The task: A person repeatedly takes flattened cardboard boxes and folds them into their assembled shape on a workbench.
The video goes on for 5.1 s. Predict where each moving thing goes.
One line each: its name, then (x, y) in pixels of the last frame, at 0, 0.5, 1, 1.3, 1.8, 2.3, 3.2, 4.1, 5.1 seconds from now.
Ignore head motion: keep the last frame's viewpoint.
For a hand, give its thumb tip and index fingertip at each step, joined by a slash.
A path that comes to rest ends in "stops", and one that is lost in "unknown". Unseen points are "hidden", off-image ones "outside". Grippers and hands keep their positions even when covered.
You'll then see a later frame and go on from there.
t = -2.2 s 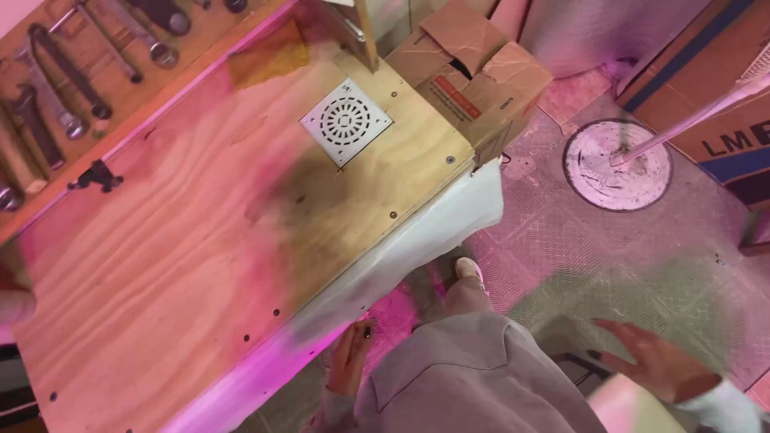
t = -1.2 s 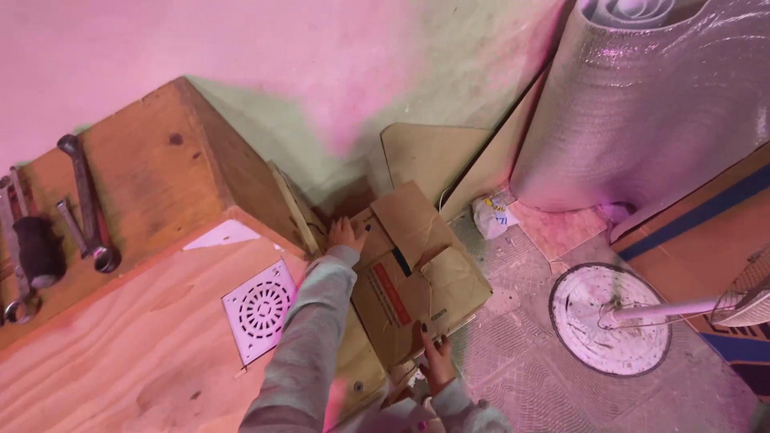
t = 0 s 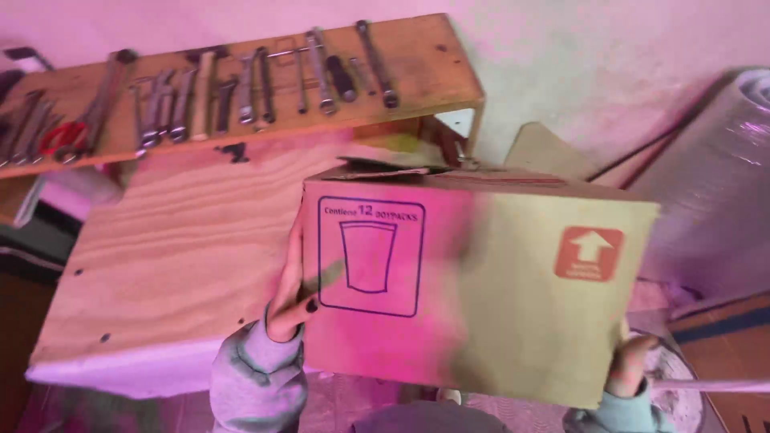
large cardboard box with pouch drawing and red arrows: (469, 286) (302, 243) (295, 249) (298, 247) (290, 245) (310, 258) (333, 259) (378, 244) (329, 259)
left hand: (316, 297)/(303, 215) (169, 222)/(182, 203) (289, 311)/(160, 304) (284, 299)/(172, 298) (271, 326)/(165, 294) (217, 379)/(146, 288) (187, 429)/(176, 328) (222, 234)/(246, 216) (283, 361)/(226, 332)
right hand: (644, 327)/(622, 301) (445, 232)/(419, 219) (340, 311)/(418, 289) (341, 309)/(418, 288) (359, 333)/(427, 288) (422, 354)/(443, 297) (464, 345)/(484, 318) outside/(408, 396) (435, 352)/(472, 339)

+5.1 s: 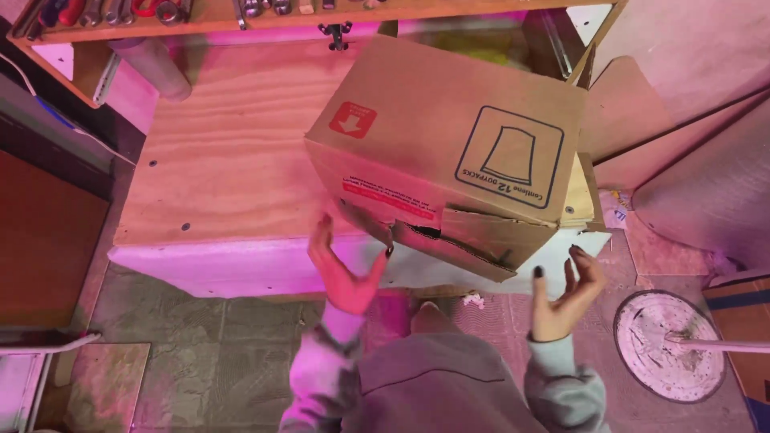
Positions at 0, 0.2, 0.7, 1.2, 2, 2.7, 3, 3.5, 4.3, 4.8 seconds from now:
large cardboard box with pouch drawing and red arrows: (451, 156) (448, 150) (469, 154) (475, 154) (498, 168) (500, 175) (518, 174) (497, 202) (461, 215) (403, 241)
left hand: (392, 257)/(341, 221) (403, 227)/(314, 185) (426, 248)/(343, 220) (433, 250)/(350, 229) (428, 279)/(391, 236) (384, 291)/(381, 269) (354, 304)/(359, 255) (385, 313)/(408, 279) (375, 329)/(364, 269) (292, 289)/(289, 276)
right hand: (537, 267)/(582, 256) (477, 274)/(562, 254) (481, 243)/(588, 237) (489, 242)/(554, 242) (542, 302)/(564, 277) (602, 294)/(630, 265) (633, 307)/(655, 289) (647, 307)/(638, 273) (621, 302)/(618, 287) (590, 216)/(580, 210)

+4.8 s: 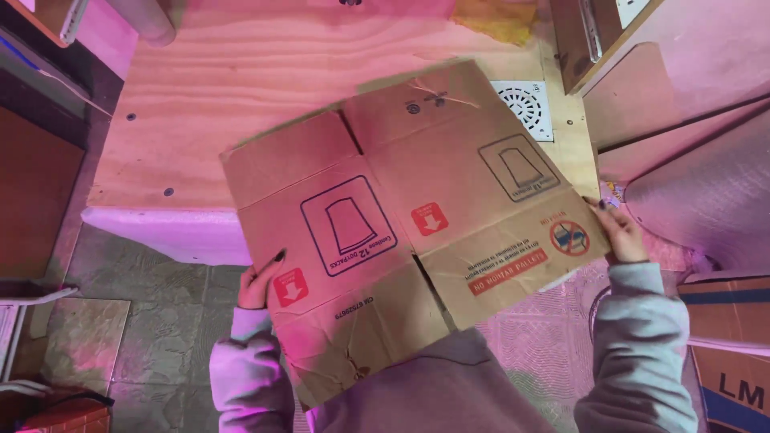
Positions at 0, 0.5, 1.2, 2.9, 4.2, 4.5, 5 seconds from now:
large cardboard box with pouch drawing and red arrows: (403, 223) (338, 169) (344, 160) (173, 141) stops
medium cardboard box with black octagon labels: hidden hidden hidden hidden (561, 182) (559, 185) (634, 218)
left hand: (283, 263)/(280, 248) (428, 357)/(441, 332) (268, 235)/(266, 241) (289, 333)/(281, 334) (479, 298)/(477, 274) (494, 291)/(481, 268) (469, 276)/(467, 256)
right hand: (597, 211)/(587, 203) (547, 233)/(545, 231) (436, 268)/(438, 251) (480, 299)/(481, 295) (555, 221)/(596, 211) (560, 224)/(598, 210) (700, 259)/(714, 251)

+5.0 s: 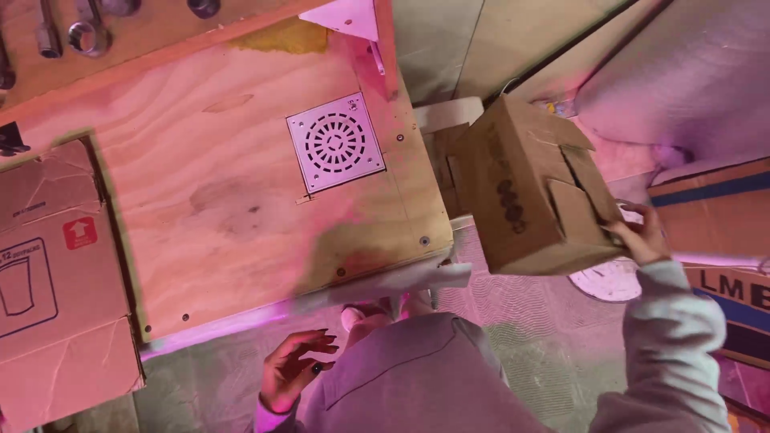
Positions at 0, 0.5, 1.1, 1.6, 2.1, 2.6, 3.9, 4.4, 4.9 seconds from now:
medium cardboard box with black octagon labels: (535, 186) (419, 179) (234, 168) (227, 167) (224, 174) (254, 182) (338, 184) (255, 168) (234, 148)
left hand: (321, 365)/(321, 335) (256, 335)/(214, 280) (200, 262)/(87, 270) (200, 262)/(89, 275) (197, 292)/(79, 266) (159, 337)/(97, 294) (200, 302)/(213, 263) outside/(312, 374) (205, 251)/(64, 274)

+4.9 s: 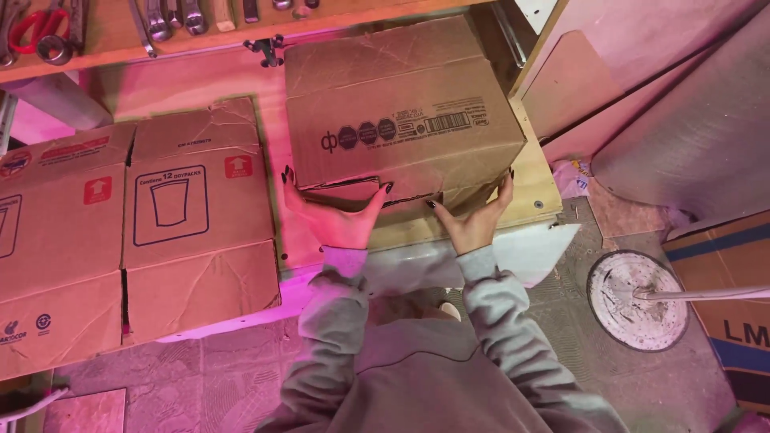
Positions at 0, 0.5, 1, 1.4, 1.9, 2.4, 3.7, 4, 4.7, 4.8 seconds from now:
medium cardboard box with black octagon labels: (399, 120) (407, 121) (439, 145) (460, 163) (442, 204) (446, 209) (248, 176) (93, 268) (113, 231) (112, 229)
left hand: (382, 186)/(288, 176) (376, 222)/(302, 174) (351, 253)/(326, 186) (374, 266)/(376, 225) (416, 309)/(420, 259) (329, 240)/(304, 227) (242, 295)/(189, 279) (112, 373)/(85, 393) (76, 283)/(69, 303) (69, 281)/(63, 310)
right hand: (433, 203)/(515, 174) (481, 220)/(517, 196) (533, 227)/(549, 204) (545, 244)/(546, 230) (546, 245)/(543, 249) (540, 254)/(547, 252) unknown

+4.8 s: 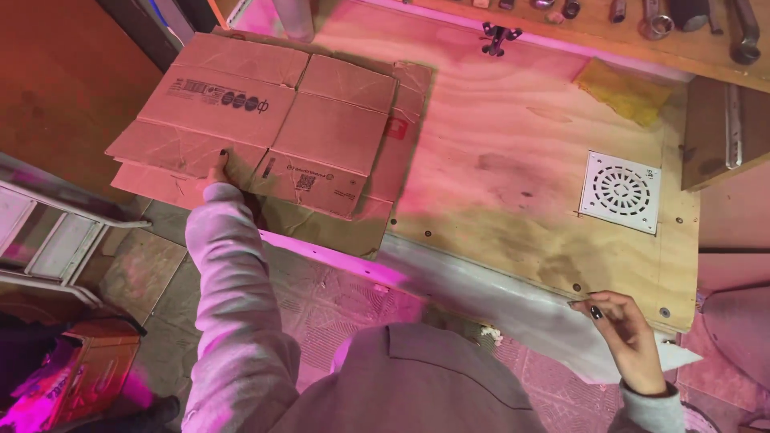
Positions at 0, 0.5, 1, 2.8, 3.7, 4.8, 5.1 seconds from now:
small narrow cardboard box: hidden hidden hidden (638, 329) (582, 276) (505, 204) (511, 211)
left hand: (222, 147)/(204, 166) (291, 204)/(286, 199) (561, 364)/(567, 367) (515, 297)/(515, 287) (498, 330)/(496, 279) (466, 266)/(414, 204) (451, 241)/(423, 181)
right hand: (594, 314)/(592, 298) (614, 369)/(617, 362) (681, 422)/(683, 412) (636, 359)/(673, 372) (600, 339)/(663, 340) (547, 248)/(584, 237) (552, 247)/(599, 229)

